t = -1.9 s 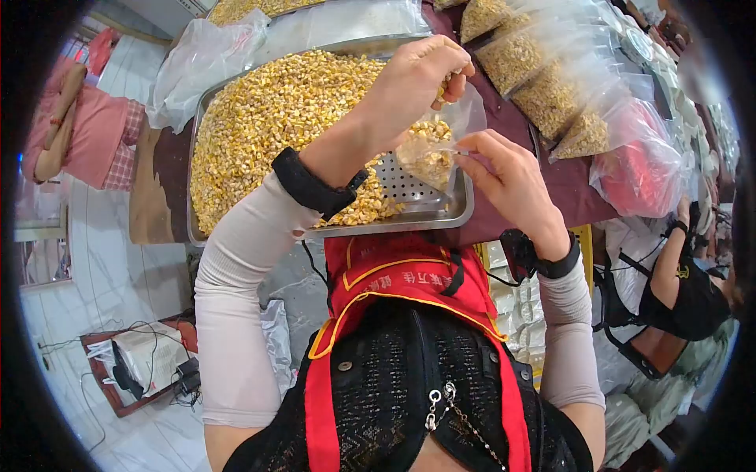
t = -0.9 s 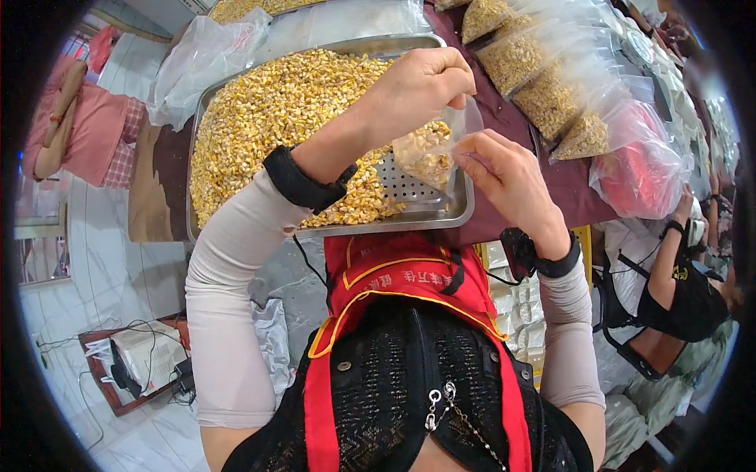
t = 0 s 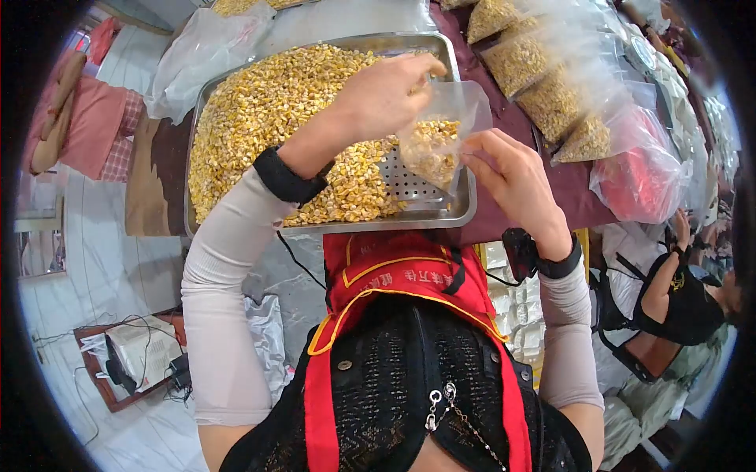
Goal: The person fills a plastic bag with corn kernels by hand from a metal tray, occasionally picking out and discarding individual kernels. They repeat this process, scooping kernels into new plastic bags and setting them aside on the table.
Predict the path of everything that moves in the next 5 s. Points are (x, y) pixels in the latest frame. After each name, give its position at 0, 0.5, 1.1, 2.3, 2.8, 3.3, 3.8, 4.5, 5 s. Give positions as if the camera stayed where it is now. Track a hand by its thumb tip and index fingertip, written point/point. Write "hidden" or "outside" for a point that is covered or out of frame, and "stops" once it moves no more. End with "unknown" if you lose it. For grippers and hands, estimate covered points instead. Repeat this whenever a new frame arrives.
clear plastic bag of corn kernels: (438, 139) (439, 130) (461, 109) (523, 121) outside outside outside stops
left hand: (431, 86)/(437, 65) (403, 86)/(426, 78) (423, 51)/(429, 57) (493, 45)/(492, 44) (419, 99)/(427, 97) (376, 107)/(384, 108) (364, 119)/(371, 119) (368, 141)/(377, 142) (367, 158)/(376, 159)
right hand: (470, 159)/(473, 154) (472, 150)/(474, 144) (532, 130)/(556, 96) (507, 160)/(531, 116) outside outside outside (456, 39)/(456, 42) (442, 27)/(440, 25)

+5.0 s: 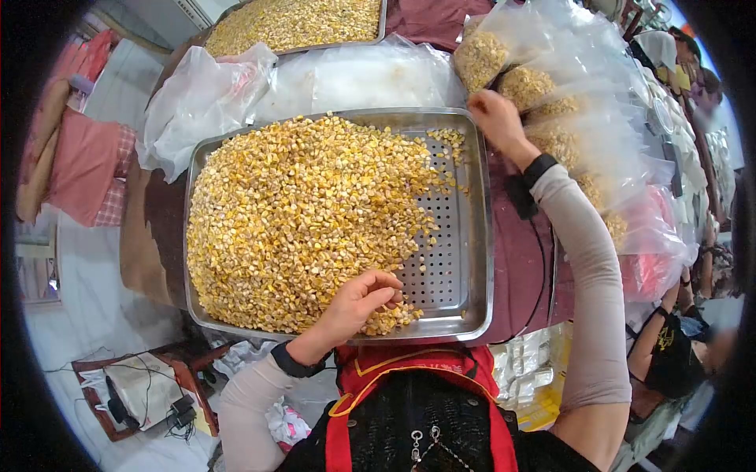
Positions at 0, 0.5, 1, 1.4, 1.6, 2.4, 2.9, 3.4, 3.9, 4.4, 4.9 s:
clear plastic bag: hidden hidden (378, 77) (373, 76) (367, 69) (470, 255) (476, 337) (484, 373) (477, 380) (477, 380) (477, 373)
left hand: (391, 290)/(399, 287) (396, 296)/(406, 292) (374, 293)/(385, 287) (366, 294)/(377, 288) (372, 301)/(382, 296) (370, 269)/(393, 256) (451, 327)/(446, 326) (476, 353)/(477, 355) (473, 360)/(481, 353) (469, 358)/(475, 358) (473, 352)/(472, 342)
right hand: (474, 108)/(472, 103) (410, 175)/(410, 160) (406, 105)/(425, 72) (415, 67)/(428, 49) (423, 51)/(428, 46) (542, 255)/(527, 256) (539, 297)/(565, 267) (498, 334)/(508, 322) (492, 335)/(500, 331) (486, 341)/(496, 327) (497, 356)/(490, 339)

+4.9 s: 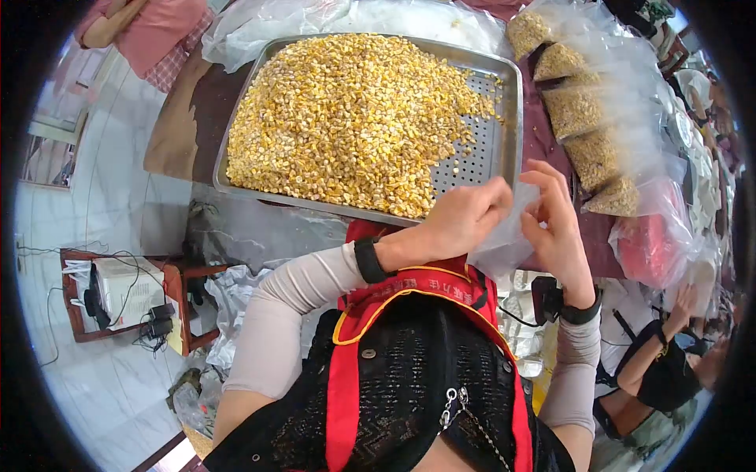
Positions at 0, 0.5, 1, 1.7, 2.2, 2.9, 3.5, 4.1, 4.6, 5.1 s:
clear plastic bag: (508, 234) (512, 208) (521, 194) (493, 179) (540, 165) (555, 167) (561, 180) (568, 198) (561, 203) (531, 157)
left hand: (505, 214)/(504, 207) (491, 202)/(520, 170) (495, 207)/(517, 168) (434, 164)/(457, 139) (429, 222)/(438, 217) (398, 148)/(402, 142) (391, 170)/(394, 166) (465, 181)/(472, 172) (419, 110)/(434, 94) (350, 106)/(356, 87)
right hand: (528, 217)/(524, 186) (550, 219)/(532, 210) (545, 215)/(528, 190) (552, 186)/(521, 139) (593, 170)/(587, 113) (602, 176)/(601, 125) (610, 182)/(610, 135) (623, 197)/(616, 152) (616, 196)/(606, 152) (575, 169)/(561, 112)

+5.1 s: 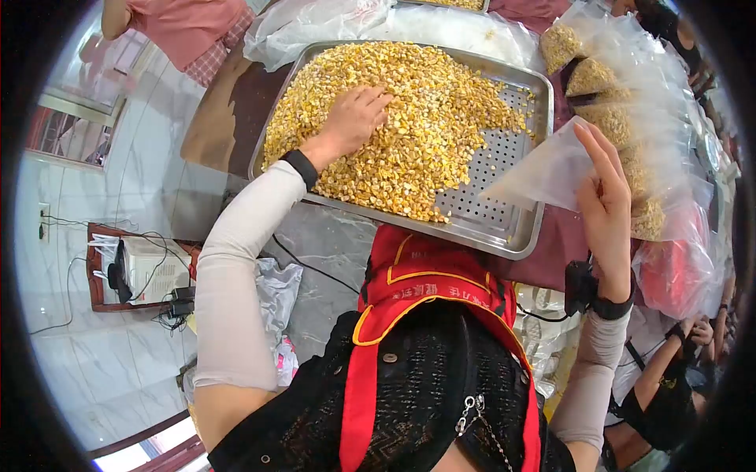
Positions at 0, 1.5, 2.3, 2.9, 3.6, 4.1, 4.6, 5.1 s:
clear plastic bag: (550, 172) (504, 146) (484, 158) (481, 155) (480, 165) (507, 153) (517, 159) (501, 139)
left hand: (383, 113)/(389, 94) (351, 86)/(362, 78) (387, 106)/(385, 98) (348, 62)/(360, 66) (515, 35)/(517, 76) (432, 63)/(423, 71) (413, 116)/(412, 112) (374, 55)/(384, 62)
right hand: (595, 187)/(581, 127) (553, 146)/(516, 94) (537, 149)/(502, 106) (540, 143)/(513, 96) (527, 150)/(510, 100) (567, 160)/(548, 110) (579, 180)/(559, 117) (553, 153)/(522, 92)

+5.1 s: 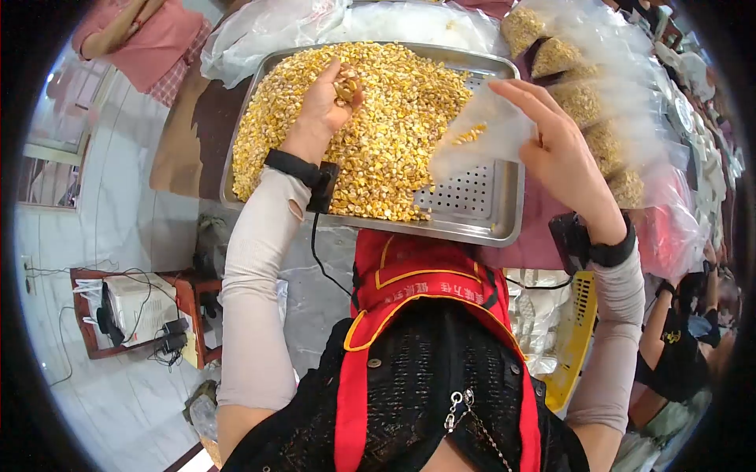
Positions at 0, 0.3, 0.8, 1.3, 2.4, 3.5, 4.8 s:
clear plastic bag: (480, 133) (467, 136) (465, 153) (474, 159) (485, 136) (480, 150) (481, 155)
left hand: (336, 59)/(346, 65) (356, 35)/(365, 45) (513, 37)/(510, 51) (527, 96)/(513, 94) (407, 39)/(412, 40) (328, 62)/(342, 68) (448, 33)/(444, 48)
right hand: (534, 141)/(498, 84) (515, 140)/(493, 83) (509, 143)/(487, 85) (515, 135)/(499, 91) (542, 131)/(521, 81) (531, 162)/(501, 101) (528, 162)/(503, 106)

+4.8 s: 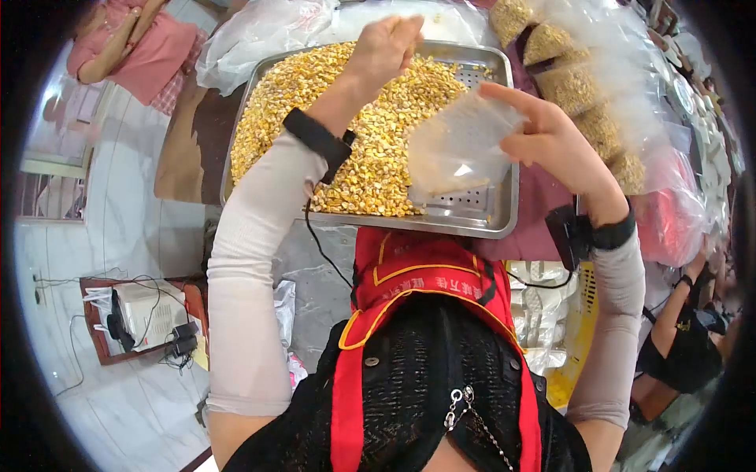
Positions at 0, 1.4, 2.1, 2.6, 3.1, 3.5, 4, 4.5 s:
clear plastic bag: (461, 144) (445, 155) (461, 171) (470, 167) (465, 164) (451, 162) (449, 162) (467, 161)
left hand: (422, 25)/(421, 41) (343, 28)/(365, 38) (515, 86)/(518, 85) (376, 79)/(374, 72) (382, 109)/(379, 105) (326, 70)/(345, 70) (454, 25)/(463, 60) (449, 13)/(451, 49)
right hand: (510, 148)/(482, 93) (492, 155)/(465, 97) (505, 158)/(483, 108) (527, 174)/(500, 115) (520, 171)/(493, 113) (507, 167)/(476, 110) (499, 160)/(471, 104) (517, 166)/(491, 107)

